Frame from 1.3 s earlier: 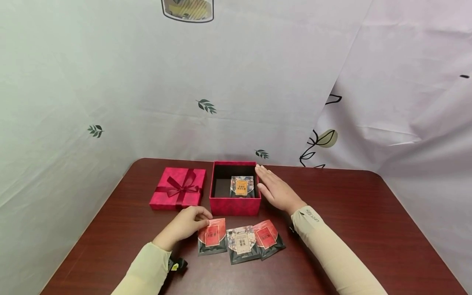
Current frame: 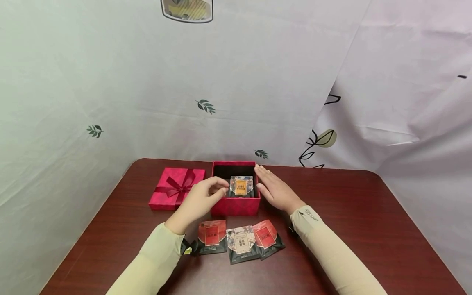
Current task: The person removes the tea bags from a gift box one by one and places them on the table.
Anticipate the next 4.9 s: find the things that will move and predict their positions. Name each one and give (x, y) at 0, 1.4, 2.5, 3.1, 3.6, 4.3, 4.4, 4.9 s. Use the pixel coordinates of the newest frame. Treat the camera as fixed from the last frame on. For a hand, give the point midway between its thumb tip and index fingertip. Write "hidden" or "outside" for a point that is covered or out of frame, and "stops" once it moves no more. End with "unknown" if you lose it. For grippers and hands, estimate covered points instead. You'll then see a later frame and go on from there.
tea bag with orange label: (242, 188) (243, 189) (247, 189) (246, 184) (243, 179) (246, 186) (246, 191) (257, 217)
left hand: (224, 191) (234, 181) (235, 179) (235, 177) (231, 173) (230, 182) (231, 186) (240, 212)

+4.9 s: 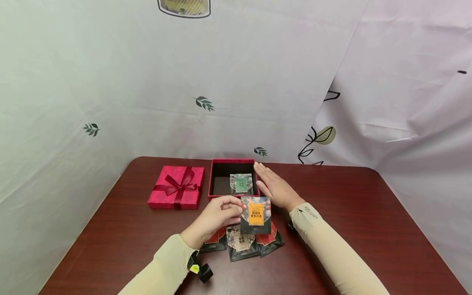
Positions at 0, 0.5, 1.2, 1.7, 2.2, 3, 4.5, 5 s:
tea bag with orange label: (256, 215) (263, 235) (271, 257) (272, 261) stops
left hand: (239, 210) (248, 232) (255, 252) (256, 259) (257, 257) (247, 205) (232, 175) unknown

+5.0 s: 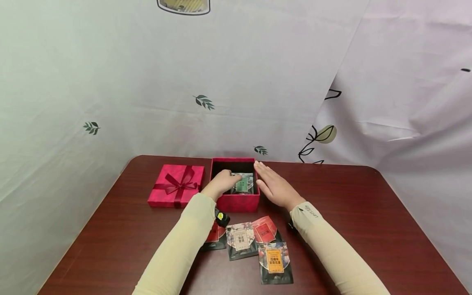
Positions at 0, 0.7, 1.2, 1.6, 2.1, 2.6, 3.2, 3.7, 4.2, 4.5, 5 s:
tea bag with green label: (244, 183) (245, 182) (245, 182) (245, 181) (245, 180) (242, 176) (238, 173) (242, 184) (246, 208) (248, 225) (246, 243)

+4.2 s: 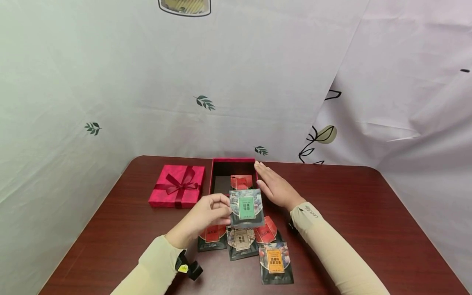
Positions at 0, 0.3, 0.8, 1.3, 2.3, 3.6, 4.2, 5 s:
tea bag with green label: (246, 208) (249, 225) (247, 243) (247, 256) (248, 265) stops
left hand: (228, 213) (230, 230) (228, 245) (229, 254) (229, 260) (230, 174) (233, 175) (233, 177)

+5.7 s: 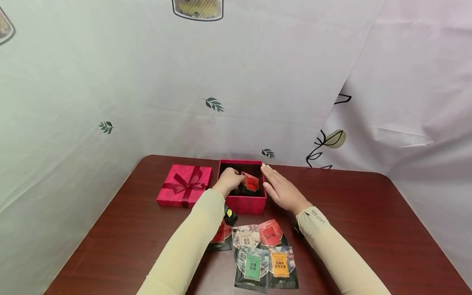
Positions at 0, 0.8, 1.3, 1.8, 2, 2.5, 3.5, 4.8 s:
red and black tea bag: (251, 184) (251, 181) (251, 178) (249, 173) (246, 173) (238, 195) (224, 244) (220, 260)
left hand: (240, 178) (241, 179) (240, 174) (234, 169) (230, 172) (220, 197) (207, 243) (204, 259)

